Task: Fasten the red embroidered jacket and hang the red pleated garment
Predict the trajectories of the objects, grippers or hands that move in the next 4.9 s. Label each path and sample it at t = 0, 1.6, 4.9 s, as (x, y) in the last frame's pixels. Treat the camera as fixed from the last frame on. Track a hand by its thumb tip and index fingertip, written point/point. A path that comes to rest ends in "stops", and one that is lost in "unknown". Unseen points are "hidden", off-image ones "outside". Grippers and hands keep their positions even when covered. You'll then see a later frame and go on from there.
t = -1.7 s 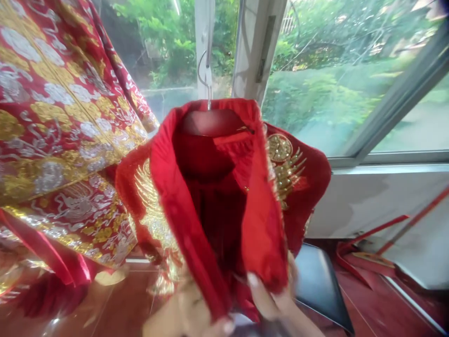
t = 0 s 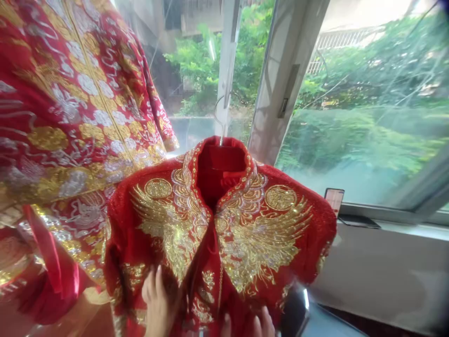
red jacket with gold embroidered wings: (214, 243) (219, 226) (220, 213)
left hand: (175, 283)/(160, 268) (171, 281)/(180, 285) unknown

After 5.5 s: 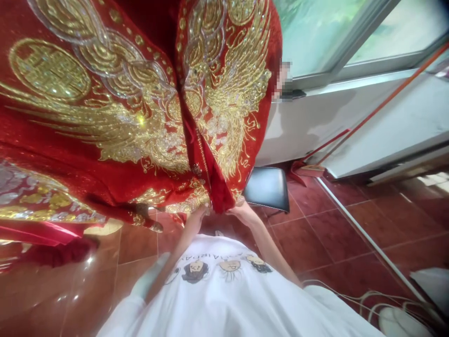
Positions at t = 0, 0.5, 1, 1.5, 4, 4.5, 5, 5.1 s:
right hand: (227, 209)/(227, 197) (218, 204)/(222, 198) (229, 201)/(233, 196) (223, 204)/(228, 199) (217, 201)/(222, 193) (216, 201)/(220, 198) stops

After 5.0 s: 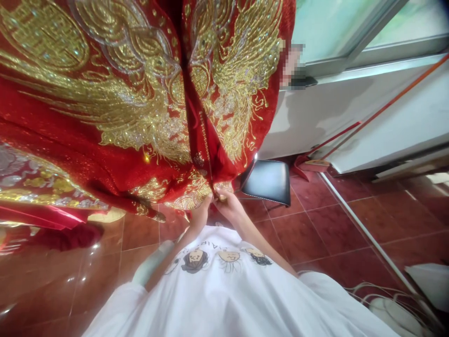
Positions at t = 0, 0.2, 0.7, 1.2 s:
right hand: (215, 190)/(220, 187) (215, 189)/(219, 188) (212, 191)/(213, 195) (213, 193)/(218, 198)

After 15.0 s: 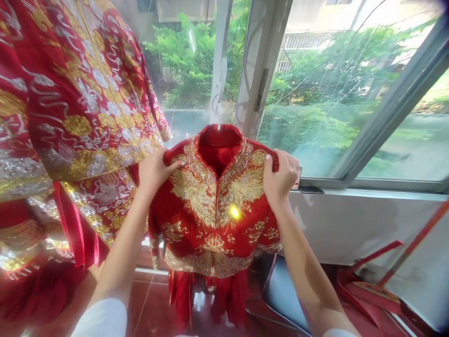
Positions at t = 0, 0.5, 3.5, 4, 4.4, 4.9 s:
red pleated skirt: (210, 298) (210, 298) hidden (217, 216) (213, 226) (221, 229)
right hand: (266, 160)/(266, 155) (217, 178)/(216, 174) unknown

